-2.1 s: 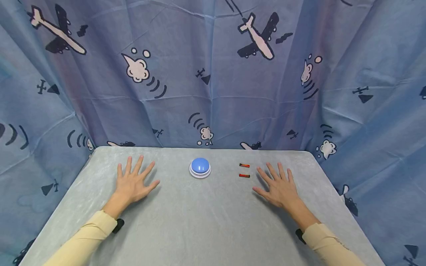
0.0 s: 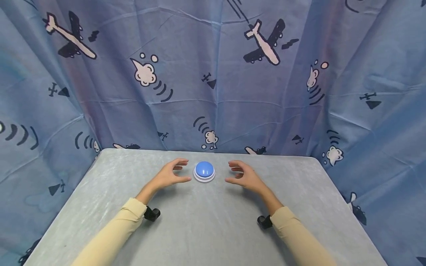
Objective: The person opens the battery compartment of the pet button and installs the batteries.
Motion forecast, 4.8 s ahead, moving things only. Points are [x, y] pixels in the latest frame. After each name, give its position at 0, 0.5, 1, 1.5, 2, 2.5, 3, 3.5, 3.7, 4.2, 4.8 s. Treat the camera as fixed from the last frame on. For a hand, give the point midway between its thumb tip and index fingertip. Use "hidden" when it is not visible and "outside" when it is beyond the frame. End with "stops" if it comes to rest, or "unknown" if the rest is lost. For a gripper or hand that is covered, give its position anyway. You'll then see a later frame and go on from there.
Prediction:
blue and white pet button: [204, 171] [204, 171] [205, 171] [206, 172] [206, 173] [206, 174] [206, 181] [211, 181] stops
left hand: [197, 169] [204, 168] [209, 170] [211, 170] [212, 172] [215, 171] [213, 179] [221, 179] stops
right hand: [234, 170] [220, 170] [215, 170] [217, 172] [216, 173] [218, 172] [216, 181] [219, 180] [220, 181] stops

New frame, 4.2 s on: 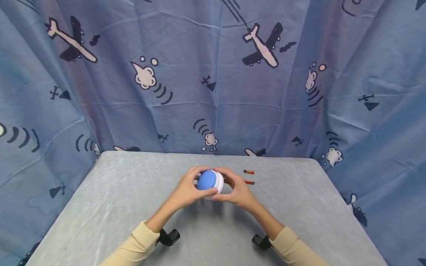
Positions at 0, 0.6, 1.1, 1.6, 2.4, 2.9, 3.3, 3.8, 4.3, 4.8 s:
blue and white pet button: [210, 183] [212, 185] [213, 185] [214, 186] [213, 196] stops
left hand: [222, 179] [220, 181] [221, 179] [219, 185] [217, 196] [219, 197] [221, 196] [224, 195] [222, 195] [219, 195]
right hand: [220, 183] [221, 185] [222, 184] [225, 187] [222, 196] stops

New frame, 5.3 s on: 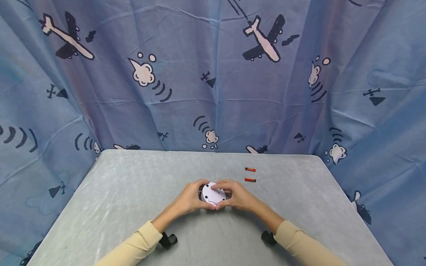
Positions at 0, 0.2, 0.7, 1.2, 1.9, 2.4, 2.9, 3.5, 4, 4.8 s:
white battery cover: [214, 199] [214, 199] [216, 198] [217, 197] [216, 192] [226, 185] [240, 187] [251, 197] [253, 203] [253, 203]
right hand: [221, 197] [221, 197] [222, 197] [224, 200] [227, 194] [238, 188] [250, 190] [261, 196] [265, 191] [267, 172]

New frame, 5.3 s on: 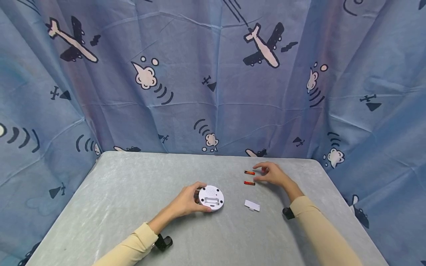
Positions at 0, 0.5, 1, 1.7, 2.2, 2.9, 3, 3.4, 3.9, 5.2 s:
red and black battery: [250, 172] [250, 172] [251, 173] [244, 178] [241, 184] [225, 189] [223, 189] [219, 192] [214, 195] [211, 195]
right hand: [260, 174] [259, 175] [261, 174] [253, 180] [250, 185] [235, 190] [232, 191] [228, 194] [223, 195] [221, 188]

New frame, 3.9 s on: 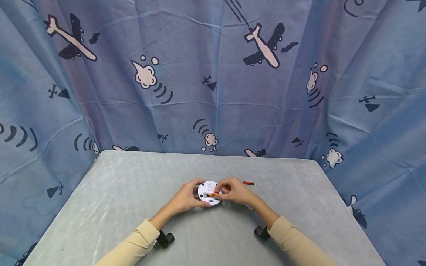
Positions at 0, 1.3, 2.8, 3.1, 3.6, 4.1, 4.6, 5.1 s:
red and black battery: [249, 183] [249, 183] [249, 183] [249, 183] [248, 183] [248, 184] [239, 183] [225, 181]
right hand: [223, 195] [220, 187] [254, 182] [256, 183] [255, 184] [255, 185] [246, 184] [232, 182]

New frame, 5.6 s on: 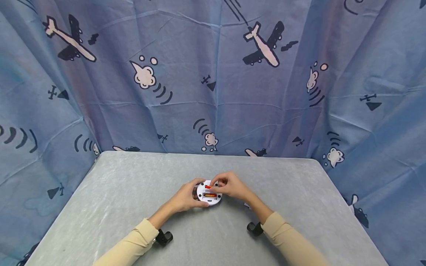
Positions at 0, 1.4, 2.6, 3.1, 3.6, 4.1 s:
red and black battery: [210, 188] [208, 198] stops
right hand: [217, 189] [218, 193] [213, 201] stops

